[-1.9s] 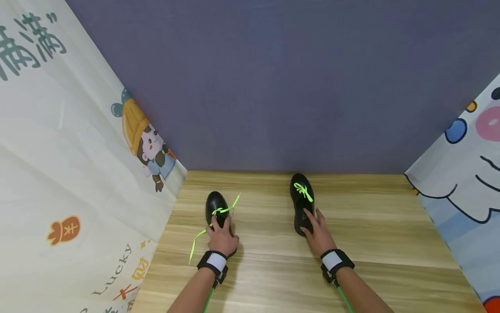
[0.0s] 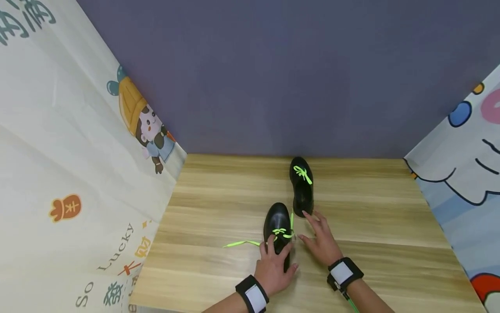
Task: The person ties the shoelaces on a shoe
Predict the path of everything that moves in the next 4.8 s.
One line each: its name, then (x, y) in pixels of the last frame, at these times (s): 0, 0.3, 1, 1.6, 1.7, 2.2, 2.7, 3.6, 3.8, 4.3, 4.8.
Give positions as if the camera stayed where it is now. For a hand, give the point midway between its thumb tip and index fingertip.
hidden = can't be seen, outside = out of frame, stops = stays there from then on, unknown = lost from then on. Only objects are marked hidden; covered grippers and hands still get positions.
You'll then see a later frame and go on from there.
left hand: (296, 254) (276, 235) (268, 247) (266, 243) (267, 244) (267, 248) (262, 242) (254, 229) (252, 228) (246, 226) (252, 219)
right hand: (305, 225) (300, 226) (295, 243) (298, 249) (295, 251) (294, 256) (299, 251) (299, 240) (302, 236) (304, 235) (301, 221)

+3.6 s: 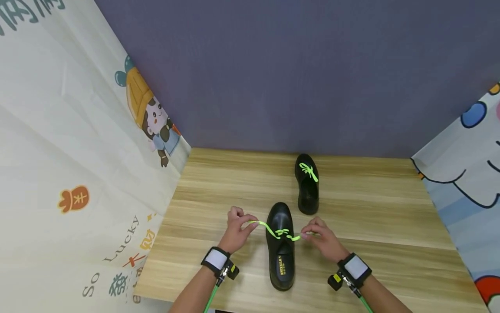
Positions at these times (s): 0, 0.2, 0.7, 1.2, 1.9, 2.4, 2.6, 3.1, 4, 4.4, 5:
left hand: (260, 226) (258, 225) (252, 223) (258, 216) (283, 224) (284, 223) (284, 221) (281, 220) (283, 222) (282, 223) (281, 226)
right hand: (305, 238) (308, 234) (310, 233) (307, 219) (288, 223) (286, 223) (286, 223) (292, 214) (285, 227) (286, 225) (291, 231)

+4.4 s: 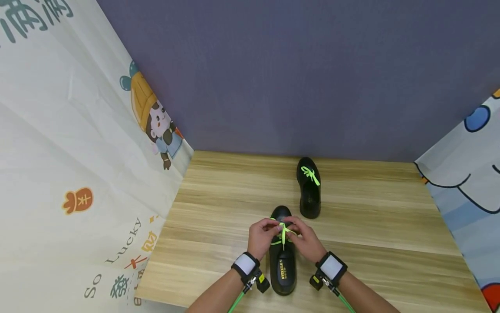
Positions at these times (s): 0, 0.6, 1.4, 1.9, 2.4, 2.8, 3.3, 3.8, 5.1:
left hand: (283, 227) (282, 229) (262, 238) (254, 241) (251, 241) (253, 243) (262, 240) (276, 244) (274, 231)
right hand: (287, 229) (291, 234) (317, 233) (331, 237) (338, 241) (332, 240) (320, 231) (300, 251) (301, 236)

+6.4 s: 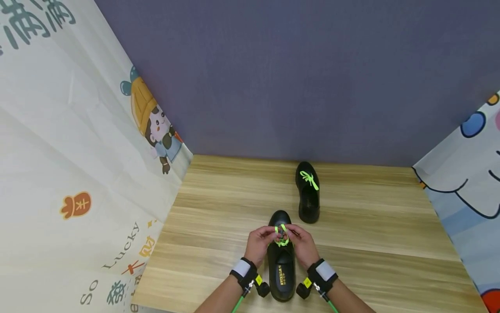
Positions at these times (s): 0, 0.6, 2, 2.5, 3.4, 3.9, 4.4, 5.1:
left hand: (280, 233) (282, 234) (282, 233) (283, 233) (280, 234) (281, 235) (275, 237) (267, 239)
right hand: (288, 230) (286, 232) (284, 235) (284, 238) (280, 242) (282, 241) (285, 247) (293, 251)

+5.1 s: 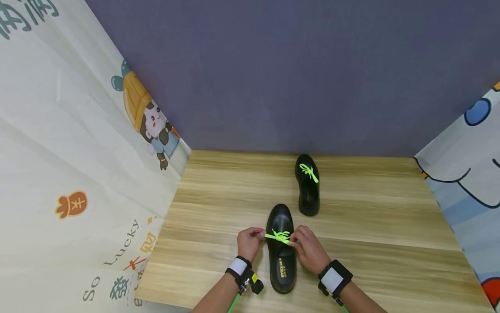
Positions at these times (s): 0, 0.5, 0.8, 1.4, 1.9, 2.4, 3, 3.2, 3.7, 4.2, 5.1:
black leather shoe: (281, 248) (281, 248) (281, 248) (281, 248) (281, 248) (281, 248) (281, 248) (281, 248) (281, 248) (282, 248) (280, 235)
neon green shoelace: (281, 237) (280, 237) (280, 237) (280, 236) (279, 236) (279, 236) (280, 237) (280, 237) (281, 237) (280, 237) (277, 225)
left hand: (267, 233) (264, 233) (264, 233) (265, 230) (268, 230) (273, 229) (272, 225) (271, 227) (272, 227) (298, 244) (296, 245)
right hand: (293, 245) (293, 246) (294, 246) (293, 242) (300, 241) (286, 256) (292, 256) (294, 257) (298, 261) (314, 238) (323, 237)

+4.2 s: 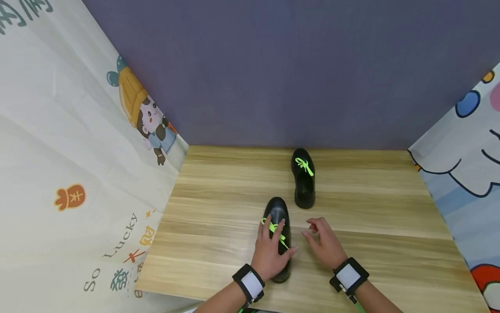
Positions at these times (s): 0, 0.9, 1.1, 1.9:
black leather shoe: (277, 239) (275, 227) (275, 220) (275, 197)
neon green shoelace: (275, 229) (273, 218) (272, 211) (273, 187)
left hand: (292, 235) (291, 236) (290, 229) (288, 202)

